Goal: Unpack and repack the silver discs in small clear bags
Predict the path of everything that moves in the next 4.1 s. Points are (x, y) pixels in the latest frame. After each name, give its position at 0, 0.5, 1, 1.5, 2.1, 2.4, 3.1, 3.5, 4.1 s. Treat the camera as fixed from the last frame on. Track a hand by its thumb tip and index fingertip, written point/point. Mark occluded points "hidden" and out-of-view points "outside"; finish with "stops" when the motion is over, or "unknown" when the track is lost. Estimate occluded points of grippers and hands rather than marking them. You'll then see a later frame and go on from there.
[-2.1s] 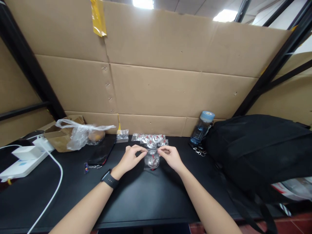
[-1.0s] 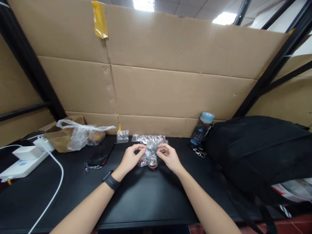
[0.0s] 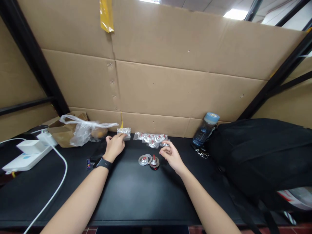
small clear bag: (154, 144) (154, 144) (154, 144) (154, 142) (156, 149) (154, 157) (150, 155) (150, 148) (147, 149)
left hand: (122, 140)/(128, 136) (130, 142)/(132, 139) (131, 143)/(134, 137) (141, 151)/(145, 150) (148, 158)/(151, 156) (152, 155)/(153, 150) (149, 149)/(149, 147) (148, 147)/(146, 144) (141, 142)/(138, 140)
right hand: (161, 151)/(162, 144) (159, 153)/(160, 145) (157, 150)/(153, 143) (154, 146)/(152, 143) (158, 148)/(157, 148) (155, 152)/(152, 153) (157, 152)/(155, 147) (155, 151)/(155, 144) (153, 151)/(154, 150)

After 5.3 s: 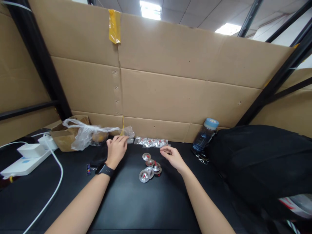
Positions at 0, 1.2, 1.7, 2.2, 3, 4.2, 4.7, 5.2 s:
small clear bag: hidden (163, 156) (155, 160) (154, 152) (127, 137) stops
small clear bag: hidden hidden hidden hidden hidden (159, 147) (155, 161) (152, 162)
silver disc with red center: hidden (164, 153) (155, 162) (144, 190) stops
left hand: (127, 141)/(130, 139) (152, 160)/(156, 152) (151, 155)/(153, 155) (149, 155)/(148, 146) (129, 144)/(130, 141) (139, 148)/(141, 144) (150, 158)/(151, 156) (148, 153)/(151, 152)
right hand: (161, 152)/(160, 151) (167, 149)/(164, 150) (159, 153)/(158, 151) (159, 152)/(160, 148) (157, 154)/(156, 151) (161, 144)/(160, 145) (154, 153)/(153, 153) (154, 153)/(152, 153)

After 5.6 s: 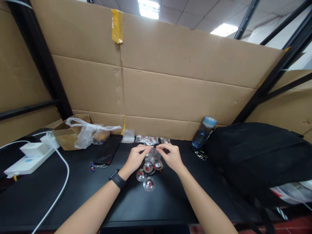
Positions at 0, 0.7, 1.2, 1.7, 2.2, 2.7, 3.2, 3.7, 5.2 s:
small clear bag: (154, 155) (154, 149) (140, 134) (129, 136) (129, 136) (129, 136) (129, 136) hidden hidden
small clear bag: hidden hidden hidden (148, 141) (148, 141) (156, 157) (152, 145) (131, 134) (130, 136)
small clear bag: hidden hidden hidden (140, 139) (140, 139) (140, 139) (140, 139) (140, 139) (157, 153)
left hand: (150, 149)/(153, 148) (155, 162)/(155, 151) (137, 143)/(142, 141) (134, 145)/(134, 140) (135, 144)/(136, 140) (151, 152)/(153, 151) (152, 155)/(152, 145) (129, 140)/(133, 139) (149, 151)/(150, 155)
right hand: (158, 149)/(157, 148) (156, 149)/(159, 141) (149, 133)/(149, 133) (152, 146)/(148, 141) (152, 143)/(149, 142) (158, 149)/(156, 149) (155, 140)/(154, 139) (144, 137)/(142, 135) (161, 149)/(161, 149)

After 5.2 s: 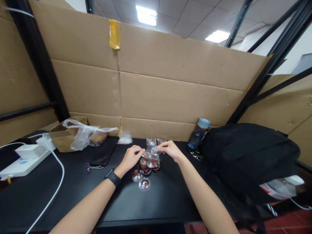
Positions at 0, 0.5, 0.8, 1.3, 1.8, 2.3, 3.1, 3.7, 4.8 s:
small clear bag: (153, 153) (151, 151) (153, 154) (153, 155) (151, 151) (153, 149) (125, 137) (123, 137) (126, 138)
silver disc with red center: (154, 151) (151, 154) (155, 151) (146, 175) stops
left hand: (145, 152)/(145, 156) (147, 154)/(147, 150) (149, 159)/(149, 147) (147, 152)/(149, 151) (147, 152)/(147, 149) (146, 150)/(146, 146) (120, 140)/(122, 138) (120, 141)/(123, 140) (127, 147)/(129, 143)
right hand: (157, 149)/(156, 150) (158, 150)/(157, 145) (160, 148)/(162, 145) (160, 148)/(161, 148) (156, 152)/(156, 148) (159, 152)/(160, 148) (133, 146)/(133, 140) (128, 146)/(126, 145) (152, 146)/(148, 141)

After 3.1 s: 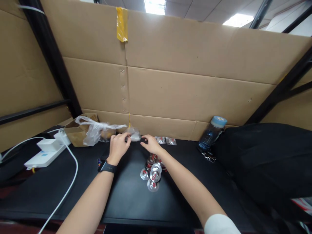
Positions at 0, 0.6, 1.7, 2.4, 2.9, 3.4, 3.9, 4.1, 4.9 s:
small clear bag: (160, 140) (160, 140) (158, 139) (158, 138) (163, 153) (162, 155) (160, 147) (160, 148) (162, 144)
left hand: (129, 137)/(131, 136) (129, 139)/(131, 137) (135, 144)/(137, 141) (135, 144)/(137, 139) (157, 154)/(158, 154) (155, 154)/(155, 151) (153, 148)/(150, 142) (152, 148)/(150, 142) (155, 154)/(163, 151)
right hand: (142, 143)/(141, 138) (136, 144)/(135, 142) (161, 144)/(157, 139) (160, 138)/(158, 137) (163, 150)/(164, 150) (162, 151)/(162, 153) (163, 151)/(164, 145) stops

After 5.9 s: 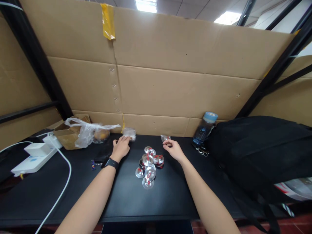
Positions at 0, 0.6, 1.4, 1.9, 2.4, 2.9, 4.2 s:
small clear bag: (166, 138) (164, 139) (166, 149) (162, 143) (158, 148) (155, 147) (126, 133)
left hand: (126, 145)/(132, 139) (134, 142)/(137, 138) (148, 151)/(152, 150) (150, 150)/(152, 144) (152, 149)/(150, 142) (148, 148)/(148, 145) (120, 135)/(124, 132)
right hand: (164, 146)/(163, 145) (167, 144)/(165, 140) (168, 143)/(168, 141) (167, 141)/(166, 139) (163, 143)/(163, 138) (159, 148)/(162, 138) (133, 141)/(131, 135)

